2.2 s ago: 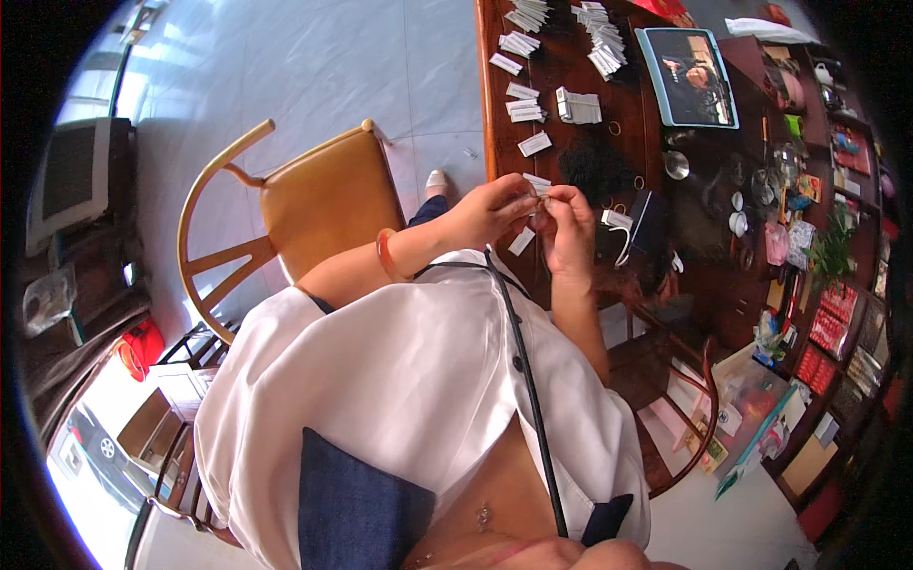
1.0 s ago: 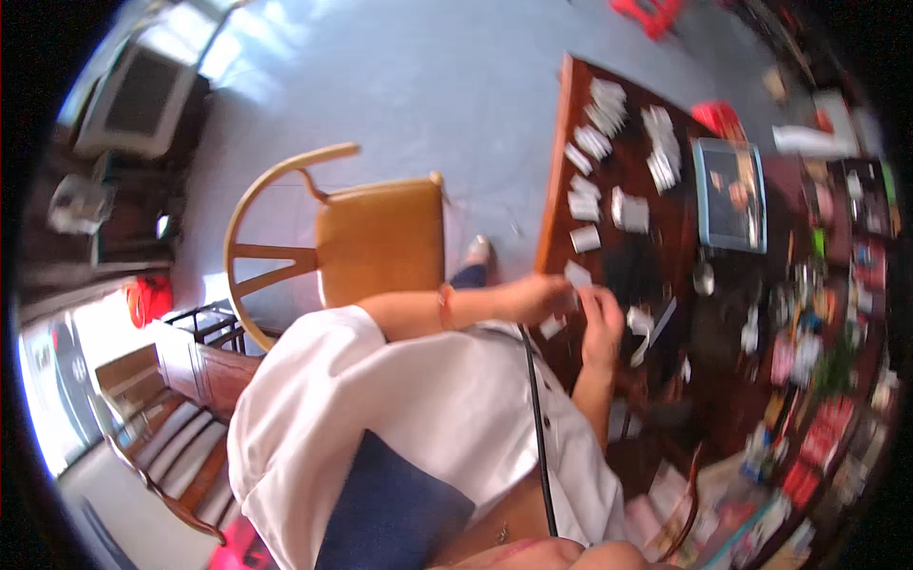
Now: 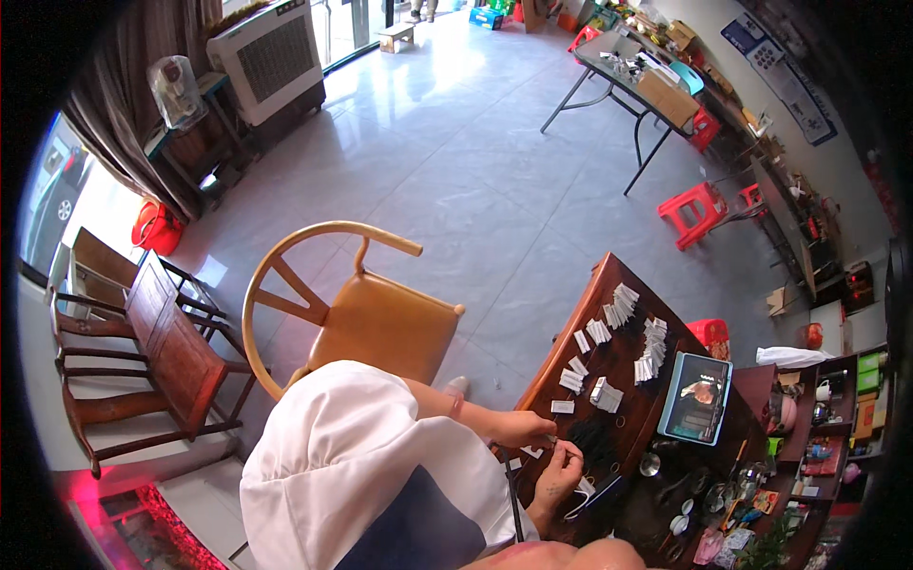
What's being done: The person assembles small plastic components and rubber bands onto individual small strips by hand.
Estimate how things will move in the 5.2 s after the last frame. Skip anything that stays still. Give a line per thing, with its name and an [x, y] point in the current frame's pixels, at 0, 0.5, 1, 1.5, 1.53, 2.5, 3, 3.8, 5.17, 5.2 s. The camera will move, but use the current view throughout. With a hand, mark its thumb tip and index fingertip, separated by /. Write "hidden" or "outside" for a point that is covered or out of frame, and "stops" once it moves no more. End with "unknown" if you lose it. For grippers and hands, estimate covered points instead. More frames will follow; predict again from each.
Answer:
white paper tag: [549, 440] [547, 437] [547, 442] [537, 444] [538, 446] [543, 443] [552, 445] [551, 393] [565, 382] [565, 382]
thin black string: [558, 443] [556, 442] [555, 448] [548, 442] [548, 444] [562, 449] [561, 447] [556, 405] hidden hidden
left hand: [550, 442]/[546, 442] [547, 446]/[554, 438] [549, 445]/[548, 443] [546, 439]/[544, 442] [547, 440]/[544, 444] [552, 441]/[550, 446] [552, 446]/[553, 447] [553, 401]/[552, 399] [517, 412]/[516, 415] [515, 414]/[515, 417]
right hand: [561, 446]/[561, 443] [554, 445]/[558, 444] [562, 452]/[567, 450] [545, 448]/[554, 449] [543, 450]/[553, 451] [575, 451]/[579, 451] [577, 450]/[578, 449] [563, 418]/[578, 417] [520, 461]/[522, 457] [520, 460]/[521, 457]

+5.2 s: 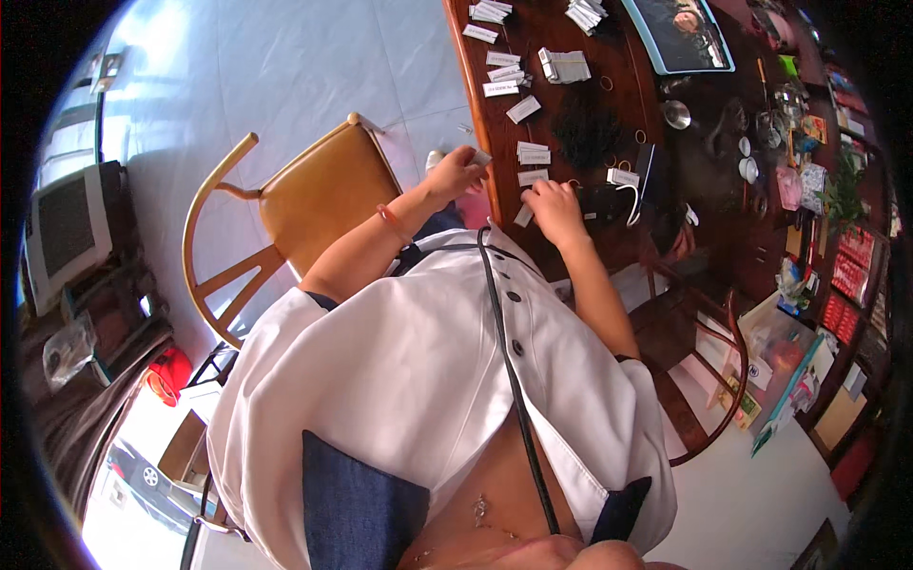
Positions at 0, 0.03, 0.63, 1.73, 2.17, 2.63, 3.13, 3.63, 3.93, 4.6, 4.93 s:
white paper tag: [524, 215] [524, 215] [526, 216] [527, 170] [517, 153] stops
white paper tag: [532, 177] [532, 177] [532, 177] [532, 177] [530, 180] [532, 187] [518, 185] [502, 193] [503, 184] [508, 187] [490, 171]
left hand: [481, 159]/[484, 161] [482, 162]/[485, 164] [480, 161]/[488, 165] [509, 172]/[517, 164] [507, 156]/[504, 145] [494, 161]/[491, 148] [517, 194]/[521, 177] [505, 197]/[506, 200] [511, 186]/[515, 189] [516, 176]/[525, 183] [495, 167]/[502, 175]
right hand: [532, 202]/[531, 197] [531, 202]/[530, 198] [536, 197]/[534, 197] [550, 179]/[556, 166] [542, 182]/[546, 174] [547, 190]/[548, 180] [530, 196]/[531, 184] [516, 203]/[517, 192] [500, 208]/[521, 176] [503, 208]/[524, 167] [556, 171]/[566, 162]

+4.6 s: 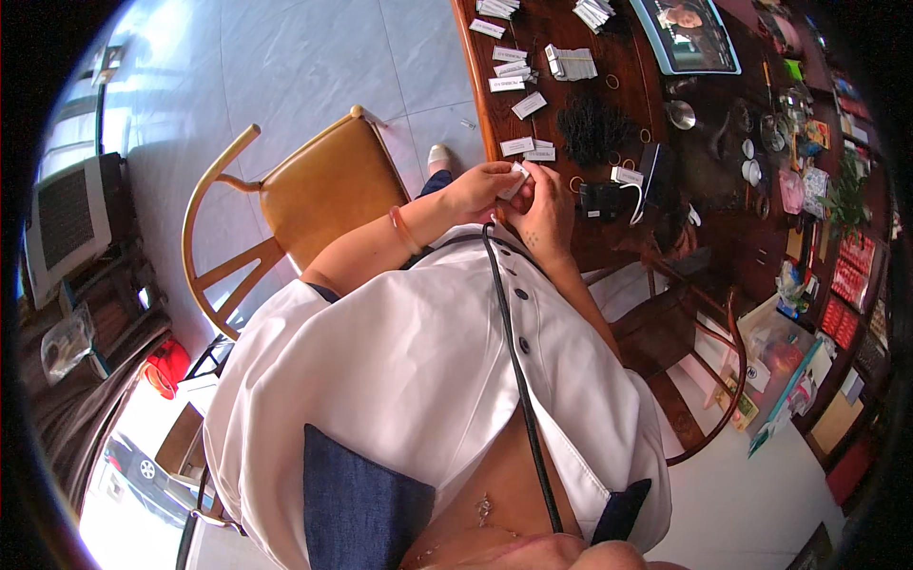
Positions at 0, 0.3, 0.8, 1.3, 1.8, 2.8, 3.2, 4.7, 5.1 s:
white paper tag: [514, 181] [495, 166] [490, 154] [505, 133] [502, 137] [522, 150] [527, 144] [537, 158] [539, 155]
thin black string: hidden hidden [584, 141] [554, 153] [535, 153] [529, 155] [530, 148] [545, 165] [555, 151]
left hand: [521, 170]/[530, 177] [500, 161]/[506, 169] [501, 161]/[498, 163] [525, 143]/[523, 142] [521, 149]/[517, 149] [525, 164]/[526, 161] [520, 162]/[519, 153] [531, 171]/[538, 162] [533, 166]/[537, 159]
right hand: [507, 202]/[530, 162] [560, 166]/[571, 157] [579, 142]/[584, 148] [572, 167]/[576, 169] [555, 174]/[570, 147] [533, 159]/[540, 158] [533, 157]/[541, 156] [552, 150]/[547, 147] [563, 146]/[560, 140]

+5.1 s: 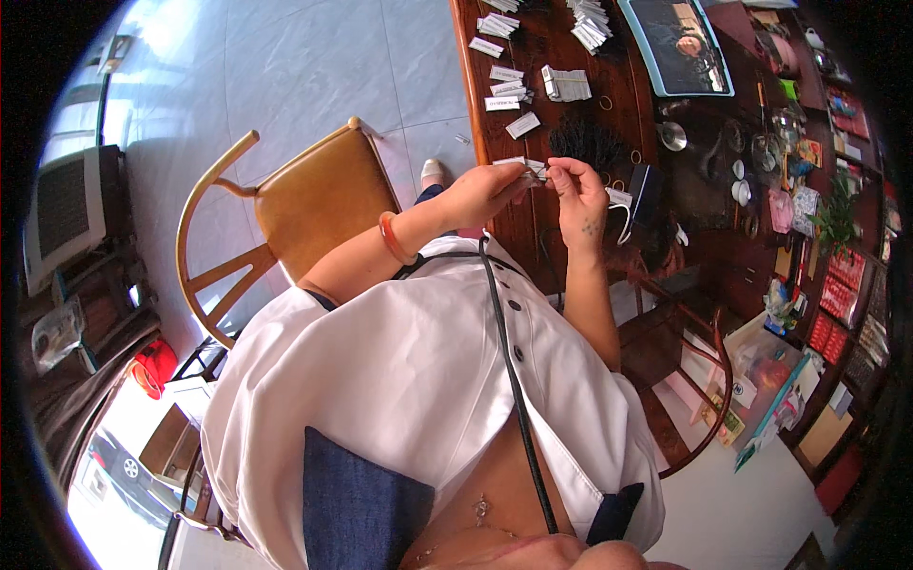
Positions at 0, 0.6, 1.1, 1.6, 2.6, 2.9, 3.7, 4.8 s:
white paper tag: [531, 175] [528, 175] [529, 189] [523, 191] [516, 194] [521, 193] [523, 189] hidden
left hand: [524, 186]/[529, 180] [524, 172]/[533, 174] [530, 191]/[531, 189] [531, 200]/[533, 193] [529, 201]/[531, 193] [532, 203]/[533, 194] [521, 200]/[522, 184] [509, 212]/[531, 194]
right hand: [554, 167]/[552, 162] [545, 181]/[543, 172] [539, 192]/[543, 187] [554, 188]/[553, 180] [579, 175]/[581, 174] [583, 174]/[584, 172] [547, 186]/[543, 181] [573, 178]/[554, 174]

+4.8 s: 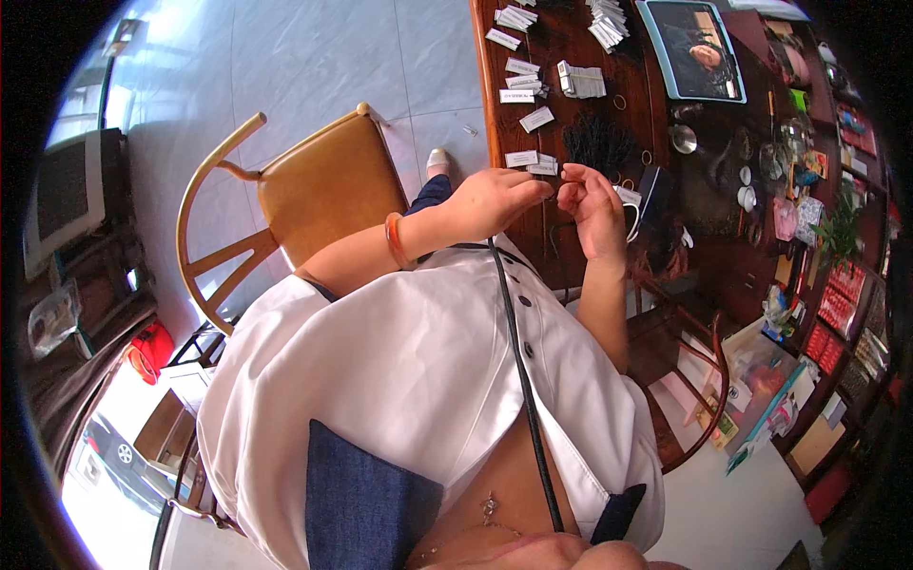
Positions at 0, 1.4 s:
thin black string: [562, 181] [593, 180]
left hand: [523, 206]/[547, 189] [540, 196]/[546, 185]
right hand: [589, 176]/[569, 170] [568, 178]/[568, 172]

